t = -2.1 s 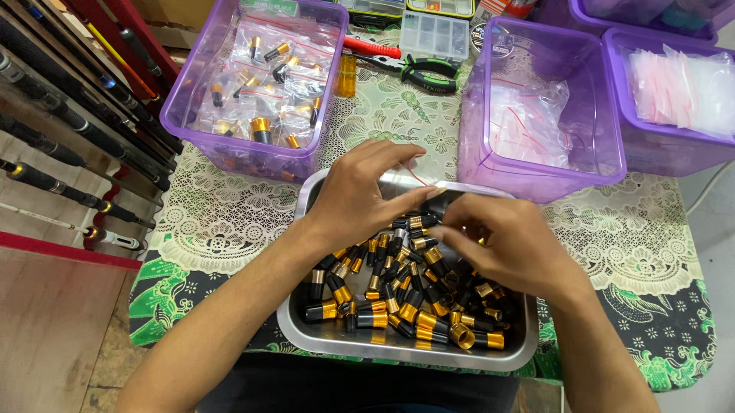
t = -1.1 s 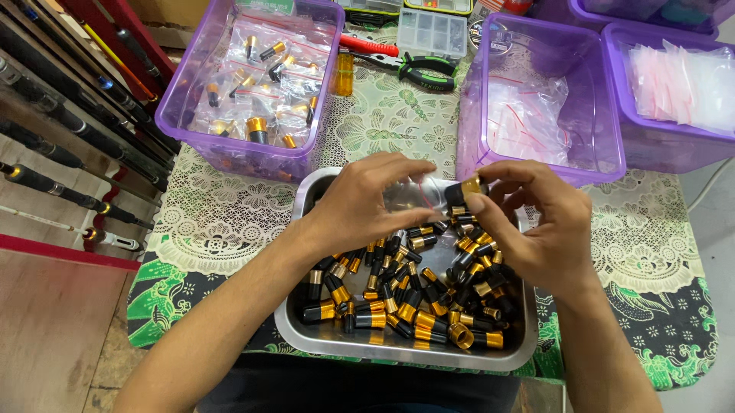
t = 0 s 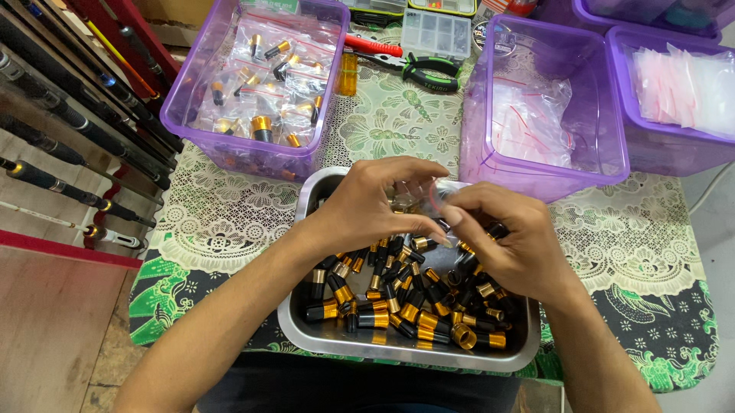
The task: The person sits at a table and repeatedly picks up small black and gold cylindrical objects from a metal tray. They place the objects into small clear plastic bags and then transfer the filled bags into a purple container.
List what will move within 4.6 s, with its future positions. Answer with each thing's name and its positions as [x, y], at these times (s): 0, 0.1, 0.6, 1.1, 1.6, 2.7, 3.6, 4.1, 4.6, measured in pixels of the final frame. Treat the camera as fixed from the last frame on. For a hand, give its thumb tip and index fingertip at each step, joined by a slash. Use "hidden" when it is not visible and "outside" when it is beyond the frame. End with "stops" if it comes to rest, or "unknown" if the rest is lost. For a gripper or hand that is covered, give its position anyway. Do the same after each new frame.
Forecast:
small clear zip bag: [423, 198] [428, 197] [437, 209] [442, 204] [436, 210] [438, 201] [340, 101] [249, 35] hidden
black and gold cylindrical cap: [404, 201] [392, 190] [440, 214] [439, 212] [437, 214] hidden [334, 124] [246, 45] hidden
left hand: [444, 226]/[448, 174] [441, 210]/[447, 177] [436, 192]/[442, 187] [433, 184]/[439, 182] [439, 189]/[449, 189] [440, 195]/[442, 187] [334, 69]/[339, 74] outside [300, 47]/[286, 18]
right hand: [449, 212]/[440, 213] [453, 209]/[446, 213] [460, 201]/[464, 193] [470, 193]/[477, 180] [451, 202]/[454, 192] [468, 195]/[476, 203] [478, 195]/[478, 198] [473, 199]/[475, 204] [468, 201]/[471, 206]

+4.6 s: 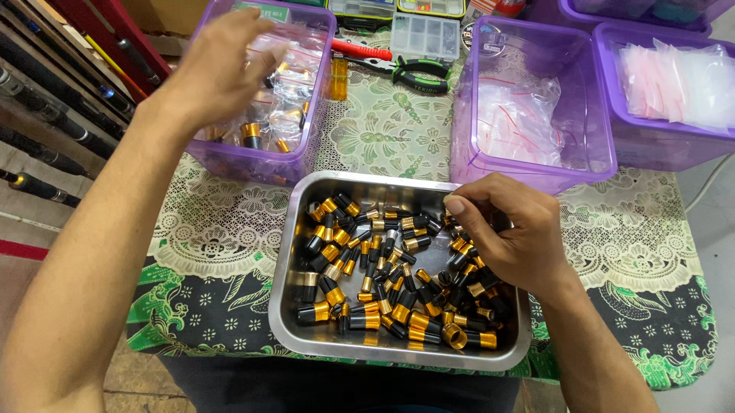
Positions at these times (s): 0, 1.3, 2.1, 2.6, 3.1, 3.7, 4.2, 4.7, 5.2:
small clear zip bag: hidden hidden hidden [486, 175] [435, 206] [435, 208] [434, 195] [414, 200] [412, 200]
left hand: [284, 55]/[271, 27] [300, 70]/[274, 36] [371, 99]/[370, 44] [446, 183]/[454, 108] [431, 201]/[430, 197] [427, 200]/[426, 216] [422, 184]/[429, 189] [438, 231]/[442, 164] [436, 227]/[443, 176]
right hand: [451, 202]/[455, 206] [534, 113]/[535, 118] [502, 103]/[511, 103] [518, 164]/[503, 152] [458, 199]/[461, 189] [466, 189]/[473, 226] [490, 188]/[461, 190] [464, 216]/[434, 196] [443, 228]/[423, 201]

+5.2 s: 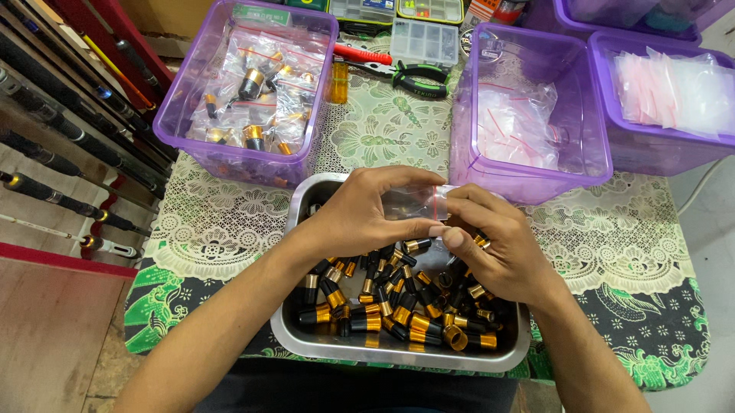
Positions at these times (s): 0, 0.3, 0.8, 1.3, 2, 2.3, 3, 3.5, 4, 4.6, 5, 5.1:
small clear zip bag: [416, 203] [413, 198] [394, 148] [382, 134] [364, 114] [371, 125] [410, 183] [421, 194] [410, 204] [413, 202] [420, 201] [420, 201]
black and gold cylindrical cap: hidden hidden hidden hidden hidden hidden [459, 182] hidden hidden hidden [407, 209] [409, 209]
left hand: [440, 230]/[446, 180] [436, 215]/[444, 180] [418, 168]/[417, 124] [402, 150]/[398, 106] [384, 133]/[380, 85] [391, 141]/[393, 100] [412, 188]/[434, 166] [414, 193]/[440, 178] [424, 237]/[441, 215] [428, 220]/[436, 198] [421, 183]/[431, 182] [419, 181]/[432, 180]
right hand: [447, 231]/[426, 205] [447, 230]/[426, 200] [438, 214]/[430, 199] [369, 238]/[358, 216] [314, 227]/[322, 209] [323, 235]/[317, 214] [472, 185]/[470, 161] [443, 199]/[448, 180] [434, 200]/[433, 199] [440, 198]/[440, 196] [453, 190]/[457, 176] [453, 189]/[460, 174]

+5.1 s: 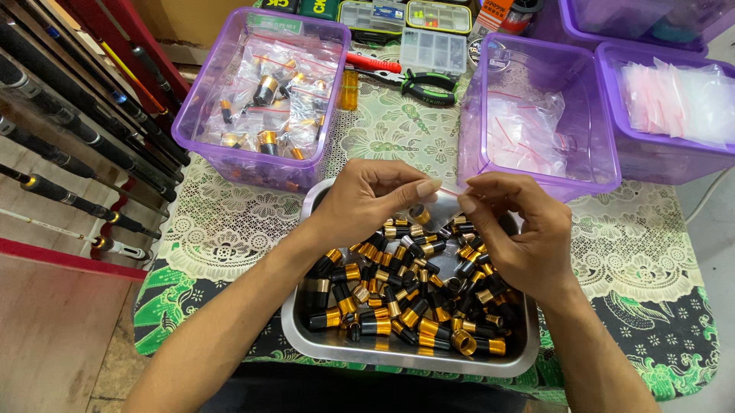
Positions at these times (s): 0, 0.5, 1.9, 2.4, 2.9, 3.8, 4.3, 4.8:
small clear zip bag: [432, 206] [431, 215] [437, 206] [447, 199] [356, 108] hidden hidden hidden
black and gold cylindrical cap: [420, 215] [418, 223] hidden hidden [345, 148] hidden hidden hidden
left hand: [432, 186]/[443, 187] [438, 198]/[452, 197] [439, 204]/[446, 193] [434, 214]/[439, 195] [354, 128]/[347, 92] [273, 118]/[257, 136] [322, 136]/[260, 115] [311, 73]/[284, 22]
right hand: [464, 195]/[471, 180] [447, 202]/[450, 196] [466, 199]/[472, 207] [475, 190]/[482, 197] [479, 193]/[482, 198] [468, 200]/[470, 207] [465, 194]/[461, 206] [464, 205]/[466, 210]

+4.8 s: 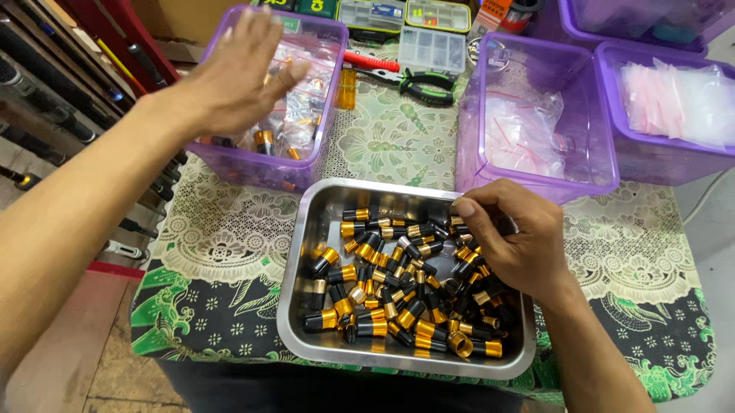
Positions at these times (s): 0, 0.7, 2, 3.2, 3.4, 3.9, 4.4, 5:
small clear zip bag: hidden hidden hidden hidden hidden [524, 112] [426, 212] [437, 210]
left hand: [306, 68]/[279, 16] [312, 78]/[308, 48] [316, 90]/[309, 52] [440, 191]/[441, 169] [419, 186]/[425, 172] [415, 174]/[423, 160] [433, 211]/[437, 200] [429, 199]/[431, 215]
right hand: [461, 203]/[464, 208] [459, 196]/[460, 199] [469, 191]/[471, 195] [532, 111]/[531, 110] [505, 127]/[511, 113] [544, 101]/[547, 92] [453, 207]/[446, 192] [460, 186]/[466, 222]

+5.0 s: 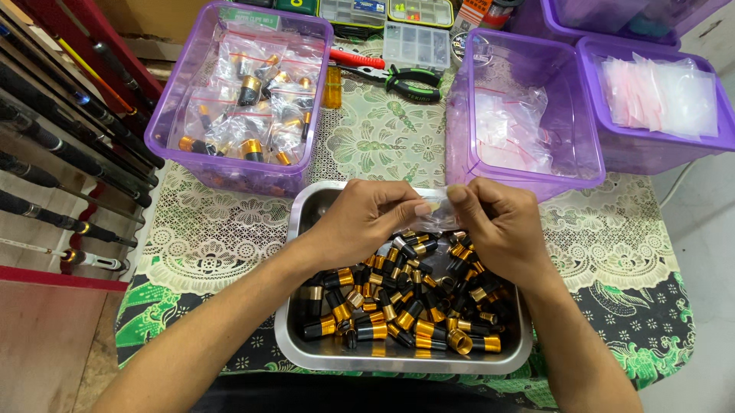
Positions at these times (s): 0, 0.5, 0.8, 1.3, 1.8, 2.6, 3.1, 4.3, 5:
small clear zip bag: [432, 213] [431, 199] [407, 208] [421, 203] [402, 210] [403, 218] [403, 215] [379, 187] [374, 189]
left hand: [424, 203]/[426, 219] [419, 192]/[424, 194] [434, 233]/[429, 177] [432, 217]/[444, 193] [432, 218]/[450, 201] [430, 239]/[445, 207] [429, 231]/[440, 203] [392, 165]/[412, 176] [389, 164]/[412, 166]
right hand: [455, 188]/[461, 223] [477, 192]/[442, 196] [443, 223]/[416, 204] [431, 225]/[426, 218] [424, 235]/[415, 219] [432, 258]/[408, 220] [428, 257]/[407, 214] [379, 287]/[371, 280] [392, 292]/[392, 288]

